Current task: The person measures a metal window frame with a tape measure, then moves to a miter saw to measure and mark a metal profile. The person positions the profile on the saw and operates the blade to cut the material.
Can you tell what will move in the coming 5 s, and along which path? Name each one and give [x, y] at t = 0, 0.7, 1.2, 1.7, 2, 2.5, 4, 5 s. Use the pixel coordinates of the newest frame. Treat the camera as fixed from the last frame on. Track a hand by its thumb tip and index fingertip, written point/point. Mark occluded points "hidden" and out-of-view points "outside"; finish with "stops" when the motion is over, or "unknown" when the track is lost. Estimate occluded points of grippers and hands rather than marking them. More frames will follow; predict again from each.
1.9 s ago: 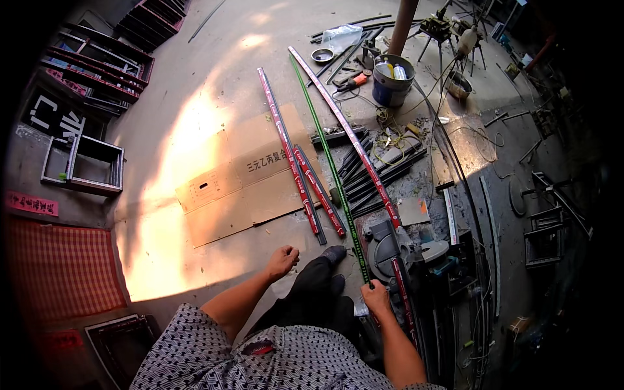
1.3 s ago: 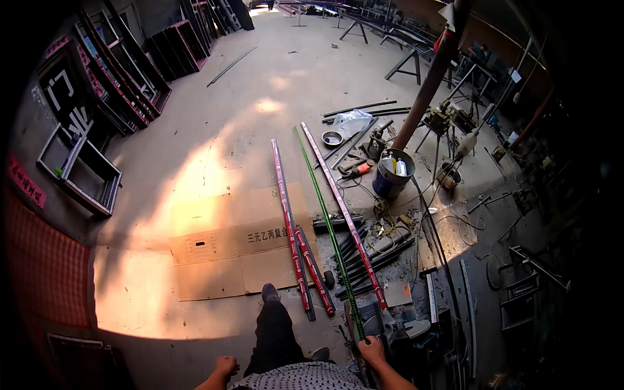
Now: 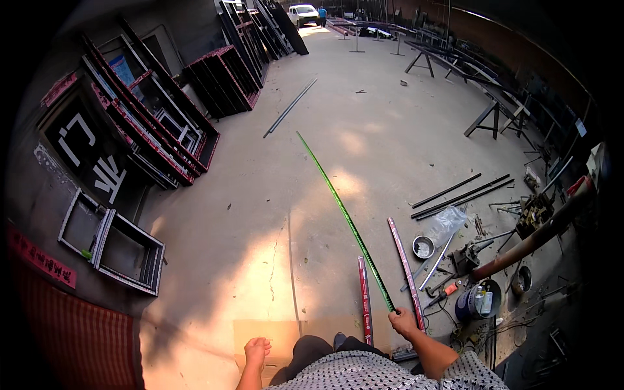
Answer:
green tape measure with black case: [349, 222] [287, 167] [288, 136] [307, 115] [317, 96] [323, 67] [365, 54] [380, 48]
left hand: [259, 341]/[262, 342] [279, 204]/[281, 212] [291, 143]/[298, 148] [298, 114]/[303, 116] [314, 95]/[318, 98] [339, 73]/[340, 77] [343, 48]/[346, 49] [372, 42]/[373, 46]
right hand: [388, 318]/[388, 319] [355, 236]/[358, 240] [367, 171]/[367, 176] [377, 141]/[377, 144] [369, 120]/[368, 123] [362, 89]/[361, 93] [387, 60]/[387, 61] [388, 52]/[389, 54]

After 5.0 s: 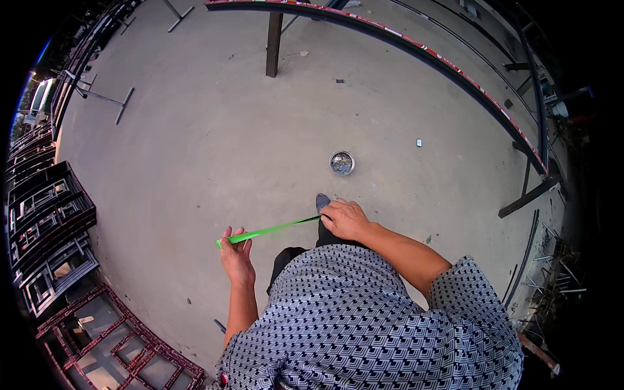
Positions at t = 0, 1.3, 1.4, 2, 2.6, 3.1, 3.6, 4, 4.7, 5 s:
green tape measure with black case: [273, 229] [218, 50] [221, 37] outside [282, 8] outside outside outside outside outside
left hand: [220, 239]/[230, 229] [166, 40]/[175, 40] [172, 27]/[180, 27] outside outside outside outside outside outside outside
right hand: [327, 220]/[328, 216] [321, 85]/[324, 89] [324, 78]/[327, 82] [301, 95]/[301, 98] [237, 111]/[234, 116] [237, 86]/[245, 87] [269, 52]/[271, 55] [283, 46]/[284, 50] [287, 41]/[289, 45] [289, 38]/[290, 42]

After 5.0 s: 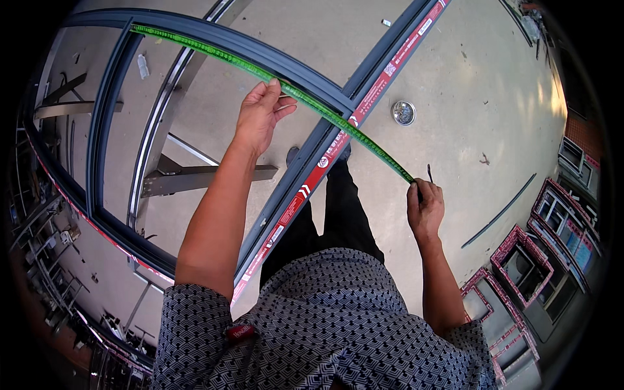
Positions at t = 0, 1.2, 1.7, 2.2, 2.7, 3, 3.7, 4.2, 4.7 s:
green tape measure with black case: [297, 95] [310, 103] [308, 98] [301, 92] [298, 91] [296, 89] [281, 83] [290, 88] [305, 97]
left hand: [277, 80]/[285, 85] [325, 111]/[326, 119] [318, 104]/[322, 112] [277, 71]/[283, 78] [270, 66]/[275, 76] [271, 66]/[274, 79] [272, 68]/[278, 82] [270, 67]/[276, 82] [267, 65]/[271, 79]
right hand: [415, 186]/[415, 184] [418, 188]/[418, 184] [421, 188]/[421, 184] [421, 188]/[421, 186] [421, 188]/[421, 187] [421, 189]/[421, 187] [419, 192]/[420, 185] [422, 201]/[423, 190] [428, 197]/[427, 192]

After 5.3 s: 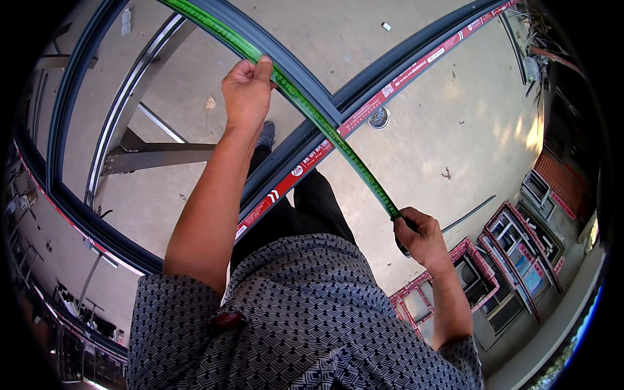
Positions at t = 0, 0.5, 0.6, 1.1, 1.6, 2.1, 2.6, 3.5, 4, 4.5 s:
green tape measure with black case: [302, 104] [297, 100] [297, 101] [298, 101] [304, 101] [314, 106] [317, 110] [319, 109] [317, 107] [298, 90]
right hand: [399, 221]/[397, 227] [391, 230]/[390, 240] [390, 232]/[388, 241] [388, 236]/[385, 245] [384, 232]/[382, 244] [383, 229]/[385, 244] [379, 228]/[383, 244] [384, 220]/[390, 237] [383, 222]/[388, 239] [382, 226]/[390, 242]

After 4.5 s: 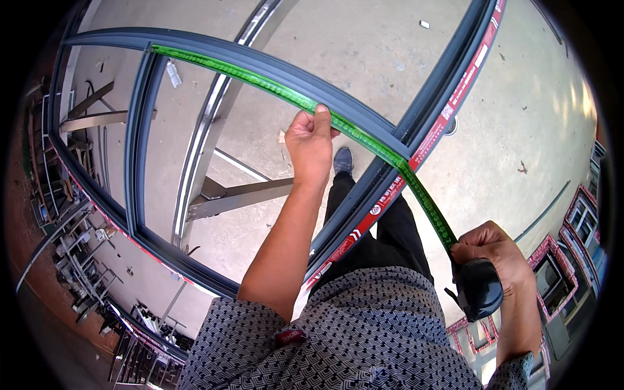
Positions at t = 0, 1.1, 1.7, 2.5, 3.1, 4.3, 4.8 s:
green tape measure with black case: [356, 134] [337, 126] [382, 149] [388, 153] [391, 153] [399, 156] [397, 156]
left hand: [323, 105]/[331, 119] [328, 109]/[336, 119] [313, 105]/[319, 121] [308, 105]/[316, 115] [308, 105]/[316, 115] unknown
right hand: [451, 250]/[458, 265] [455, 248]/[458, 265] [446, 255]/[449, 273] [445, 256]/[449, 273] stops

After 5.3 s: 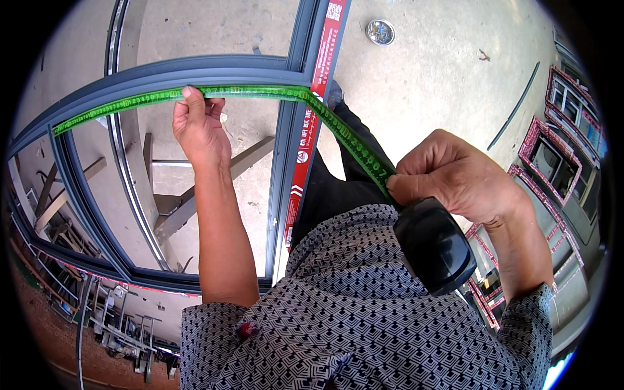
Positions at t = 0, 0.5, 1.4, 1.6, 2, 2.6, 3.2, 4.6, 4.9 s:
green tape measure with black case: [273, 93] [271, 92] [270, 92] [271, 92] [270, 92] [269, 92] [261, 93] [212, 89] [214, 86]
left hand: [187, 88]/[200, 90] [186, 88]/[201, 91] [187, 88]/[201, 90] [187, 88]/[201, 90] [186, 88]/[201, 90] [186, 87]/[201, 93] [190, 88]/[203, 92] [210, 72]/[226, 81] [211, 70]/[227, 77]

